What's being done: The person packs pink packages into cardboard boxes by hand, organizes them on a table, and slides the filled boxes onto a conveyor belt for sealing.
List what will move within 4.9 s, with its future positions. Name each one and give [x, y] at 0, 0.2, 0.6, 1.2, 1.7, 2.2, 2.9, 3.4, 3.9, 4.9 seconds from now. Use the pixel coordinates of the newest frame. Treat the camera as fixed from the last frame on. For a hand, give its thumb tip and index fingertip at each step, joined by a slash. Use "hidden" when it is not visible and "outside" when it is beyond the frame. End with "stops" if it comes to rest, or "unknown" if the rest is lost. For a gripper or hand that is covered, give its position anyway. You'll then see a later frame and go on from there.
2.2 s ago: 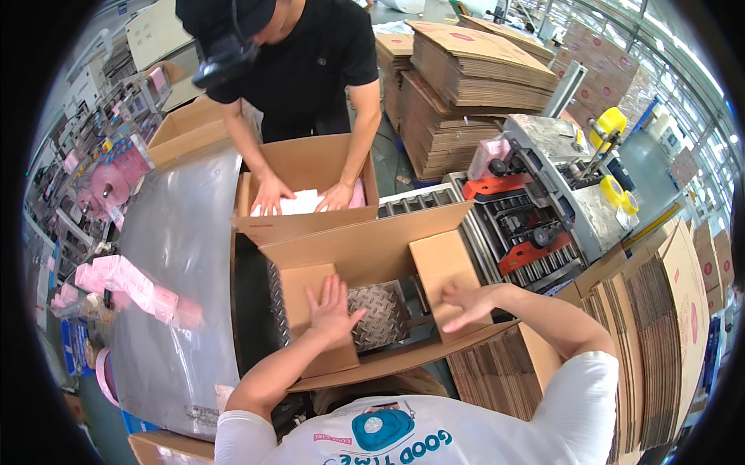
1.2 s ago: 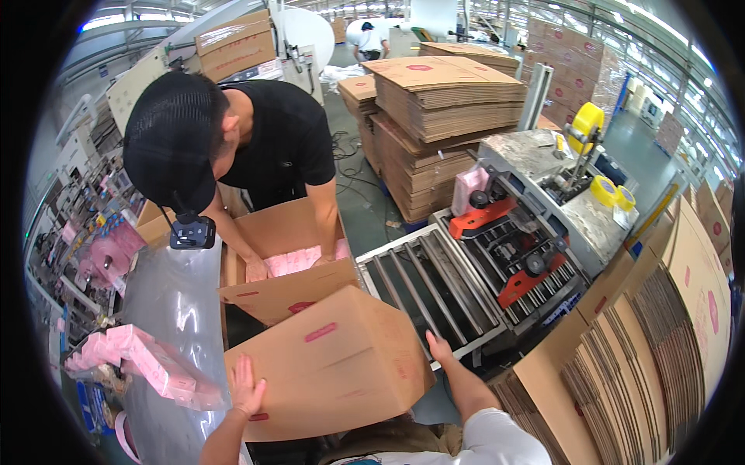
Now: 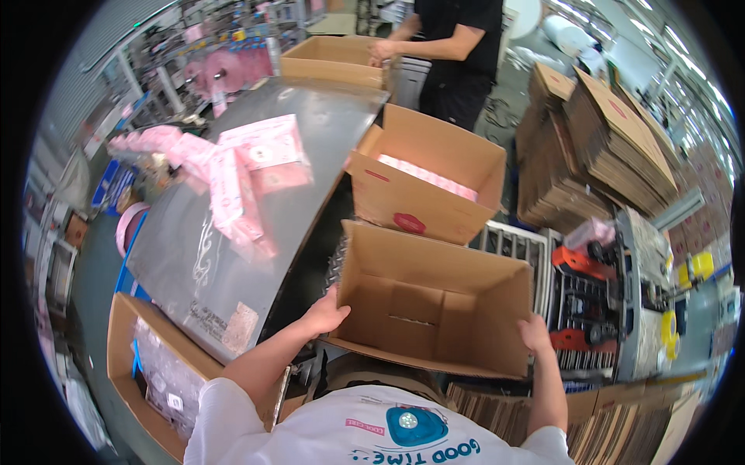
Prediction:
brown cardboard box: [431, 302] [438, 307] [393, 292] [379, 287] [379, 287] [379, 287] [379, 287] [385, 300] [375, 298] [297, 247]
clear plastic hook: hidden hidden hidden [164, 381] [146, 373] [243, 294] [364, 291] hidden hidden hidden
clear plastic hook: hidden hidden hidden hidden hidden hidden [162, 391] [293, 276] hidden hidden
left hand: [348, 306]/[341, 284] [339, 302]/[342, 295] [282, 316]/[286, 317] [194, 355]/[175, 361] [140, 342]/[142, 342] [251, 293]/[238, 280] [164, 364]/[163, 364] [278, 281]/[280, 278] [287, 283]/[283, 268] [165, 257]/[146, 242]
right hand: [521, 323]/[519, 319] [539, 325]/[534, 320] [472, 304]/[469, 300] [488, 305]/[501, 302] [380, 258]/[383, 247] [263, 275]/[257, 281] [369, 278]/[366, 280] [460, 271]/[466, 253] [484, 272]/[500, 249] [214, 203]/[215, 169]

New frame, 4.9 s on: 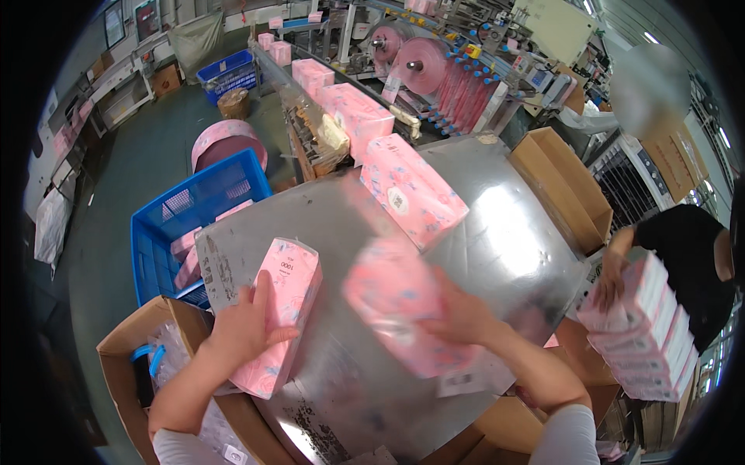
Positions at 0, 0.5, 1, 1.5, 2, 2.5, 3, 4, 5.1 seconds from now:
pink tissue package: [277, 314] [260, 308] [258, 306] [259, 311] [327, 319] [436, 425] [430, 417] hidden hidden
pink tissue package: [402, 305] [316, 346] [314, 336] [314, 333] [401, 376] [462, 450] [456, 439] hidden hidden
pink tissue package: [412, 192] [369, 310] [369, 325] [369, 325] [473, 390] outside [491, 455] hidden hidden
pink tissue package: [355, 116] [355, 116] [417, 313] [422, 322] [512, 396] outside outside hidden hidden
pink tissue package: [312, 77] [312, 77] [312, 77] [448, 272] [577, 412] outside outside hidden hidden
pink tissue package: hidden hidden hidden hidden hidden hidden hidden [419, 139] [256, 337]
pink tissue package: hidden hidden hidden hidden [398, 180] [398, 180] [398, 180] [441, 239] [319, 343]
pink tissue package: hidden hidden hidden hidden hidden hidden hidden [362, 99] [415, 192]
left hand: [298, 340]/[262, 273] [299, 356]/[261, 304] [291, 341]/[263, 297] [256, 315]/[259, 308] [337, 345]/[341, 325] [439, 458]/[445, 440] [446, 450]/[470, 430] [452, 159]/[437, 138] [319, 418]/[296, 382]
right hand: [424, 318]/[441, 256] [395, 245]/[400, 192] [423, 264]/[435, 220] [463, 276]/[467, 262] [559, 386]/[548, 378] outside [477, 457]/[501, 450] [434, 259]/[448, 220] [389, 240]/[405, 190]

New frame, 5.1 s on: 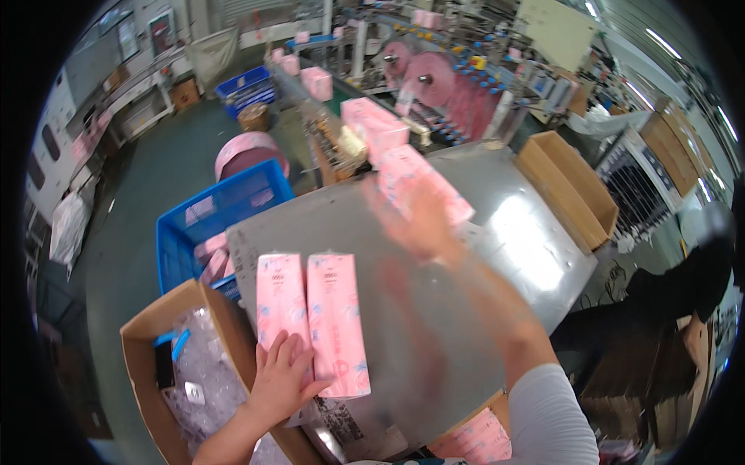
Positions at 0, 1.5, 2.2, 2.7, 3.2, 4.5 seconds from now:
brown cardboard box: [471, 432] [471, 432] [471, 432] [471, 432] [471, 432] outside
pink tissue package: [282, 312] [288, 302] [306, 318] [491, 388] [495, 429] outside
pink tissue package: [338, 325] [343, 326] [354, 325] [522, 432] [507, 450] outside
pink tissue package: [421, 192] [392, 323] [412, 337] [554, 459] outside outside
pink tissue package: [375, 126] [375, 126] [458, 332] outside outside outside
pink tissue package: [315, 83] [415, 183] [501, 331] outside outside hidden
left hand: [334, 387]/[315, 353] [336, 365]/[311, 320] [308, 302]/[317, 312] [463, 435]/[476, 412] [487, 436]/[509, 414] outside
right hand: [399, 230]/[412, 188] [422, 203]/[439, 170] [498, 315]/[484, 324] outside outside outside

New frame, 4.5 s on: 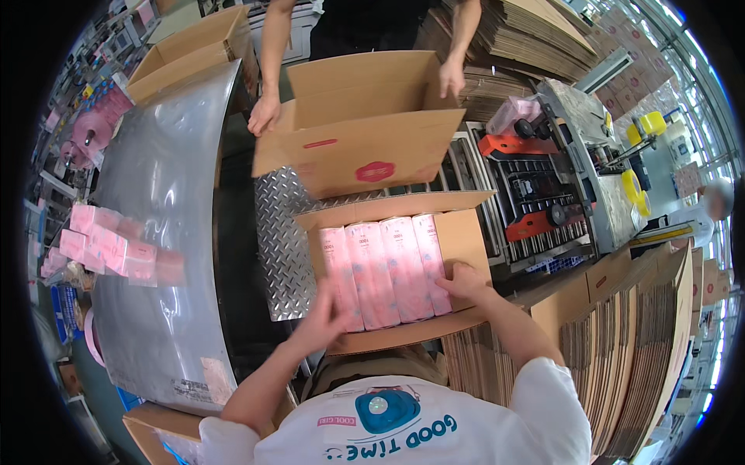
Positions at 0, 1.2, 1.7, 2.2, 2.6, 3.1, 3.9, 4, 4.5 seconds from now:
brown cardboard box: [396, 273] [473, 190] [525, 175] [559, 189] [559, 189] hidden hidden hidden hidden
brown cardboard box: hidden [682, 309] [682, 309] [681, 351] [692, 337] [697, 362] [370, 250] [373, 250] [397, 280]
left hand: [352, 316]/[334, 278] [423, 203]/[394, 191] [475, 189]/[455, 174] [319, 281]/[310, 282] [302, 303]/[296, 305] [335, 289]/[319, 245] [296, 248]/[276, 243] [291, 236]/[274, 233] [361, 286]/[336, 246]
right hand: [439, 280]/[455, 273] [485, 188]/[498, 170] [523, 181]/[526, 172] [658, 305]/[668, 292] [686, 381]/[688, 381] unknown

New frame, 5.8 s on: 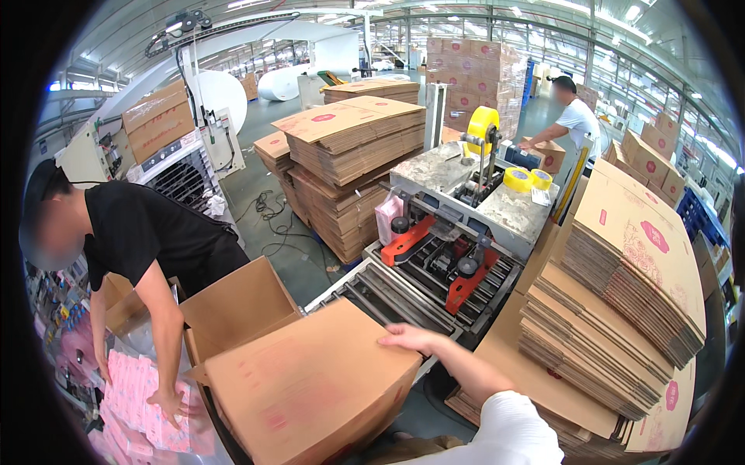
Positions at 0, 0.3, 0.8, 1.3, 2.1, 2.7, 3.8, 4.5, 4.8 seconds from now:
brown cardboard box: [312, 384] [357, 379] [327, 407] [319, 416] [275, 455] [314, 416] [297, 433] [316, 434] [325, 435]
clear plastic hook: hidden hidden hidden hidden hidden outside [315, 405] [321, 419] [324, 426]
left hand: [245, 441]/[254, 435] [257, 444]/[277, 436] [295, 457]/[287, 451] outside outside outside [316, 399]/[316, 403] [327, 435]/[316, 428] [332, 425]/[335, 425]
right hand: [378, 339]/[376, 340] [328, 447]/[302, 426] [392, 357]/[388, 345] [415, 339]/[409, 335] [371, 385]/[366, 380] [380, 364]/[392, 350] [366, 397]/[371, 386] [374, 392]/[377, 383] [374, 391]/[375, 384]

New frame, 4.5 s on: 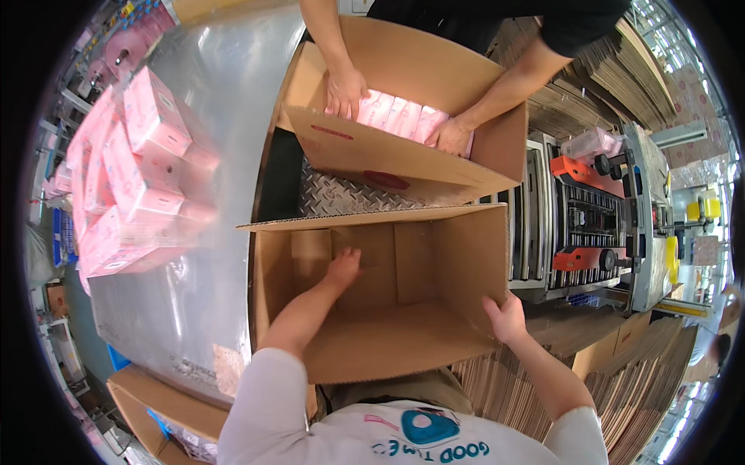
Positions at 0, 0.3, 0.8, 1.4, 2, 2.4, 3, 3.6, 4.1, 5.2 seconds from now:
brown cardboard box: [378, 291] [381, 293] [329, 316] [62, 349] stops
clear plastic hook: [395, 273] [400, 291] [410, 328] hidden hidden hidden hidden hidden hidden hidden
pink tissue package: [128, 242] [128, 242] [128, 242] [141, 237] [138, 328] [141, 327] [135, 273] [357, 275] [358, 272] hidden
pink tissue package: hidden hidden [144, 168] [154, 162] [158, 330] [157, 332] [182, 293] [398, 276] [394, 264] hidden
pink tissue package: hidden hidden [149, 111] [142, 109] [163, 289] [164, 294] [228, 232] [435, 279] [427, 269] hidden
pink tissue package: hidden hidden hidden hidden [158, 233] [187, 266] [322, 184] [470, 279] [460, 268] hidden
pink tissue package: hidden hidden [72, 196] [72, 196] [82, 212] [102, 341] [87, 304] [318, 277] [322, 270] hidden
left hand: [361, 272]/[355, 256] [374, 265]/[375, 265] [164, 443]/[146, 433] [106, 222]/[85, 203] [96, 236]/[74, 227] [123, 343]/[123, 334] [124, 317]/[130, 295] [333, 340]/[334, 321] [365, 270]/[361, 236] [62, 187]/[63, 190]
right hand: [485, 300]/[489, 288] [490, 302]/[490, 291] [480, 245]/[492, 219] [133, 148]/[148, 88] [163, 262]/[155, 193] [188, 279]/[213, 251] [343, 205]/[345, 167] [464, 328]/[474, 301] [410, 257]/[430, 222] [293, 274]/[302, 256]

